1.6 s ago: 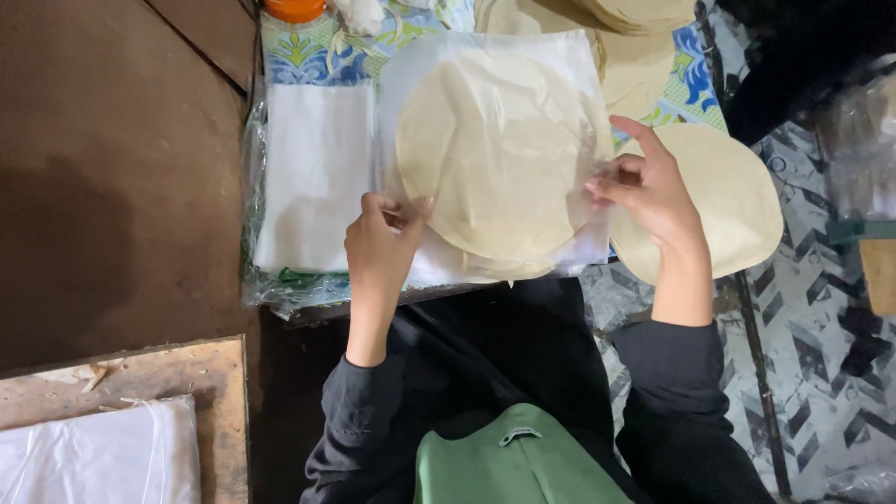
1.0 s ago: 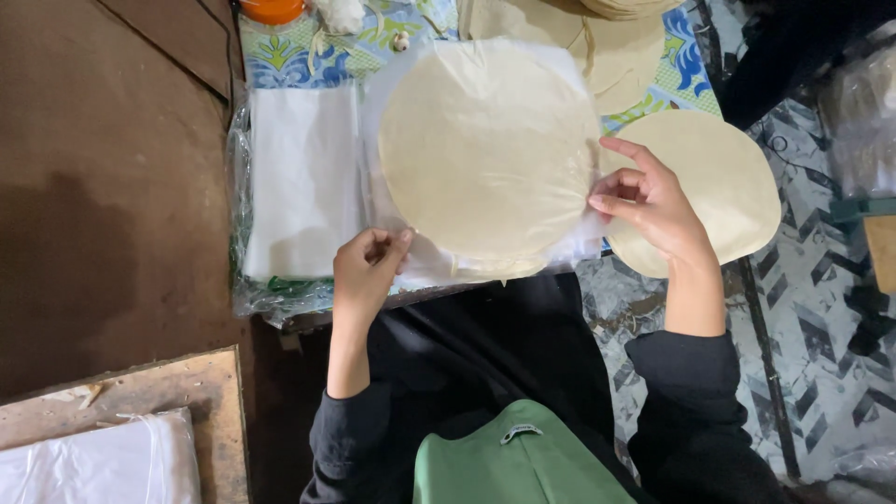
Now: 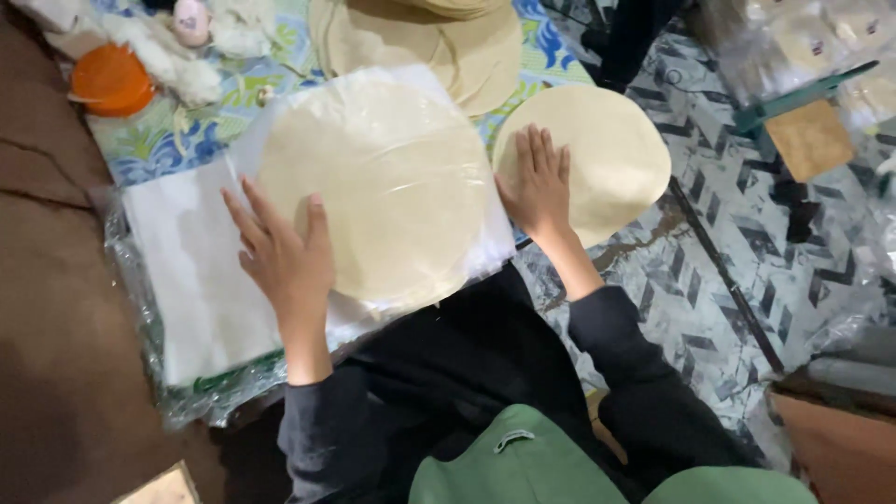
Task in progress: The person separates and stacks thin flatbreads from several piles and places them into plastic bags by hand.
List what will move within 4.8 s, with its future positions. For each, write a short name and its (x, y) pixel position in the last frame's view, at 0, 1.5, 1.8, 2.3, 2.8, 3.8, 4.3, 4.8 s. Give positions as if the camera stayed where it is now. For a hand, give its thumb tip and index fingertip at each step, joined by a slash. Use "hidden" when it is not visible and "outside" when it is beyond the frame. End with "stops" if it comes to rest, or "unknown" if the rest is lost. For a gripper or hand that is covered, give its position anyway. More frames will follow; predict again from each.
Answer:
round flatbread with brown spot: (585, 162) (587, 166) (585, 166) (581, 163) (586, 174) (583, 264) (578, 407) (344, 154)
left hand: (317, 205)/(241, 181) (560, 259)/(519, 201) (555, 256)/(525, 201) (549, 251)/(520, 199) (550, 253)/(522, 200) (555, 256)/(513, 200) (500, 377)/(514, 335) (274, 179)/(270, 190)
right hand: (496, 176)/(519, 136) (541, 157)/(550, 162) (553, 138)/(561, 127) (583, 122)/(595, 125) (640, 114)/(639, 141) unknown

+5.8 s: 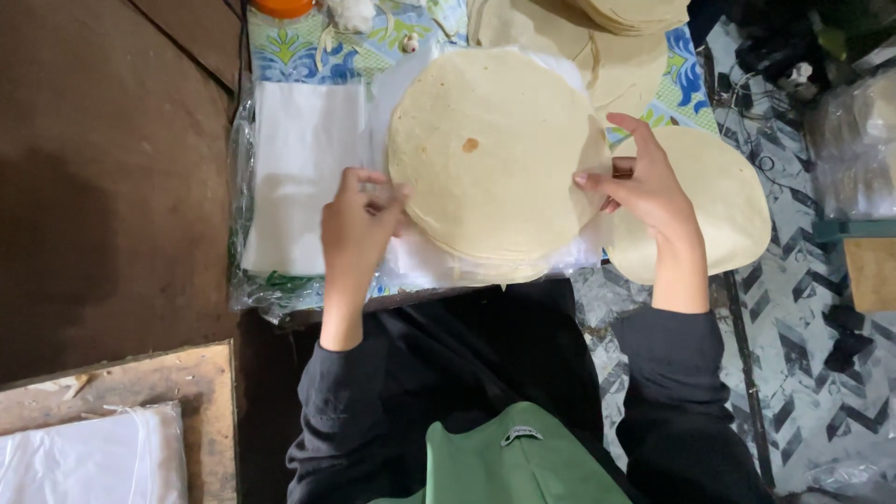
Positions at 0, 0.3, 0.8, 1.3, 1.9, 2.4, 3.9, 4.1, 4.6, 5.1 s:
round flatbread with brown spot: (497, 154) (505, 178) stops
clear plastic sheet: (301, 175) (301, 175) (384, 158) (497, 177) (491, 240) (475, 205) (492, 178) stops
left hand: (403, 192)/(376, 185) (327, 226)/(277, 219) (409, 229)/(398, 209) (437, 263)/(431, 215) (454, 229)/(468, 208) (441, 193)/(416, 135) (402, 166)/(399, 189) (405, 202)/(401, 215) (393, 117)/(383, 145) (404, 112)/(378, 107)
right hand: (581, 181)/(609, 122) (588, 198)/(636, 113) (504, 208)/(483, 176) (525, 199)/(522, 176) (503, 231)/(491, 197) (539, 169)/(560, 165) (602, 147)/(628, 93) (611, 178)/(625, 123) (592, 112)/(621, 74) (598, 91)/(612, 57)

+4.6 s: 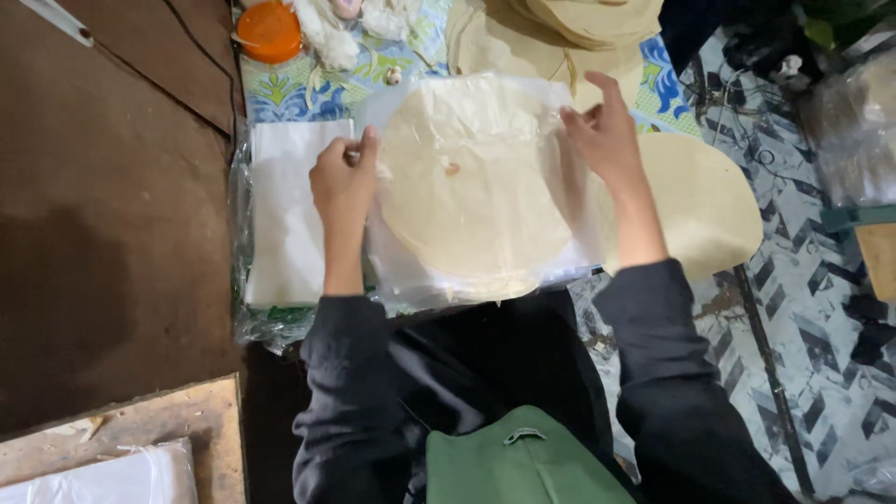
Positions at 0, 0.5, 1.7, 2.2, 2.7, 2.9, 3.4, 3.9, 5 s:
round flatbread with small specks: (683, 207) (683, 207) (683, 207) (683, 207) (683, 207) (683, 207) (700, 236) (691, 239) (714, 254)
left hand: (375, 137)/(368, 165) (386, 132)/(361, 130) (540, 321)/(558, 314) (595, 336)/(606, 325) (629, 303)/(618, 252) (621, 307)/(608, 266) (623, 306)/(616, 265) (626, 311)/(622, 265) (659, 240)/(654, 187)
right hand: (566, 115)/(589, 77) (568, 95)/(577, 62) (594, 252)/(615, 226) (625, 250)/(630, 246) (624, 251)/(635, 248) (619, 240)/(631, 239) (628, 217)/(630, 213) (626, 186)/(649, 180) (799, 263)/(802, 261)

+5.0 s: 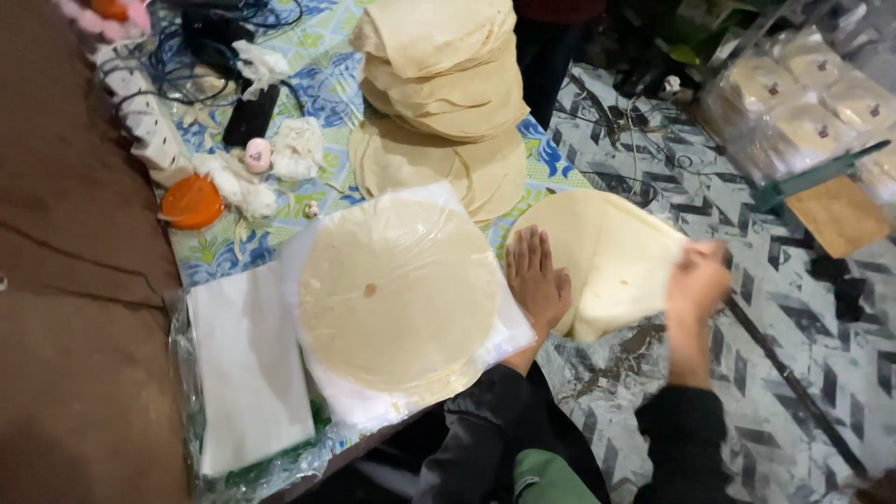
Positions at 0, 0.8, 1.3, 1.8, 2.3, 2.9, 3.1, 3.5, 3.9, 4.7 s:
round flatbread with small specks: (623, 266) (499, 266) (404, 266) (390, 254) stops
clear plastic sheet: (252, 367) (252, 367) (252, 367) (252, 367) (252, 367) (269, 301) (253, 314) (197, 348) (239, 339) (254, 336)
left hand: (564, 273)/(540, 232) (591, 394)/(555, 277) (316, 267)/(320, 274) (304, 267)/(292, 278) (282, 389)/(257, 387) (304, 346)/(260, 344) (284, 354)/(286, 354) (218, 411)/(194, 410) (255, 370)/(237, 374) (277, 377)/(245, 364)

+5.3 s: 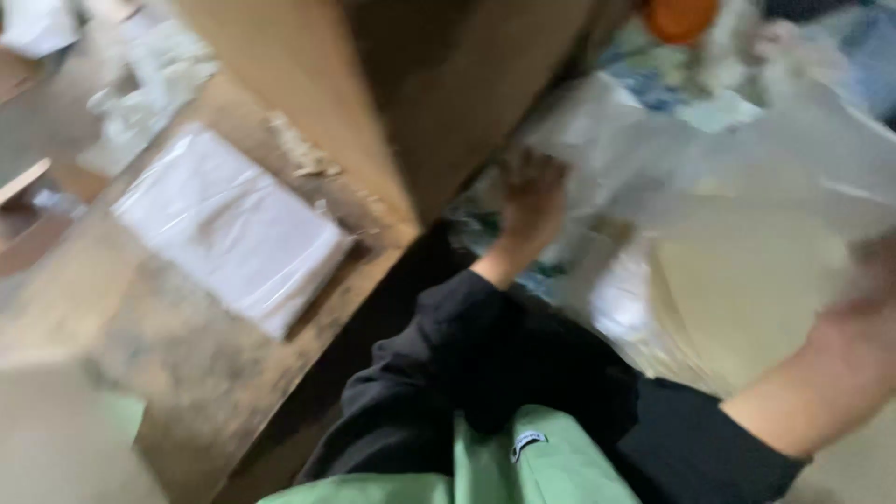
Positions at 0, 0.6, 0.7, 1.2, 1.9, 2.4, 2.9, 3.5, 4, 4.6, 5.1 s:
clear plastic sheet: (756, 175) (861, 257) (853, 249) outside (852, 298) (841, 305) (855, 318) stops
left hand: (559, 192)/(565, 170) (781, 223)/(722, 231) (782, 219)/(712, 230) (829, 200)/(831, 185) (721, 265)/(723, 221) (693, 287)/(706, 271) (714, 262)/(737, 245) (803, 289)/(796, 209) (894, 452)/outside outside/(864, 435) (832, 503)/(853, 435)
right hand: outside outside outside outside outside (830, 458)/(887, 417) (891, 435)/outside (852, 430)/outside (851, 449)/(878, 454) (851, 432)/(859, 440) (848, 439)/(867, 450)

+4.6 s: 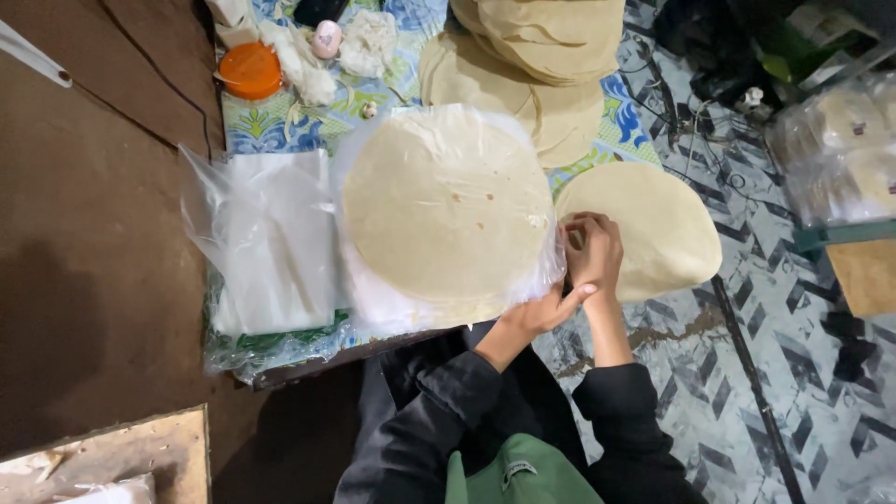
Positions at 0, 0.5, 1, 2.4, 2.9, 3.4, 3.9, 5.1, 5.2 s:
round pale flatbread: (640, 231) (640, 231) (681, 232) outside (571, 282) (470, 196) (470, 214) stops
clear plastic sheet: (263, 235) (263, 235) (263, 235) (263, 235) (263, 235) (263, 235) (270, 212) (454, 181) (454, 187)
left hand: (593, 288)/(560, 233) (591, 285)/(562, 234) (591, 284)/(573, 238) (651, 330)/(625, 249) (434, 273)/(430, 262) (389, 195)/(373, 204) (322, 251)/(297, 233) (366, 181)/(375, 191) (368, 170)/(377, 199)
right hand: (563, 230)/(571, 230) (568, 234)/(580, 229) (596, 241)/(603, 235) (861, 400)/(850, 384) (678, 206)/(692, 185) (551, 159)/(560, 156) (563, 189)/(590, 147) (530, 158)/(530, 142) (540, 157)/(542, 141)

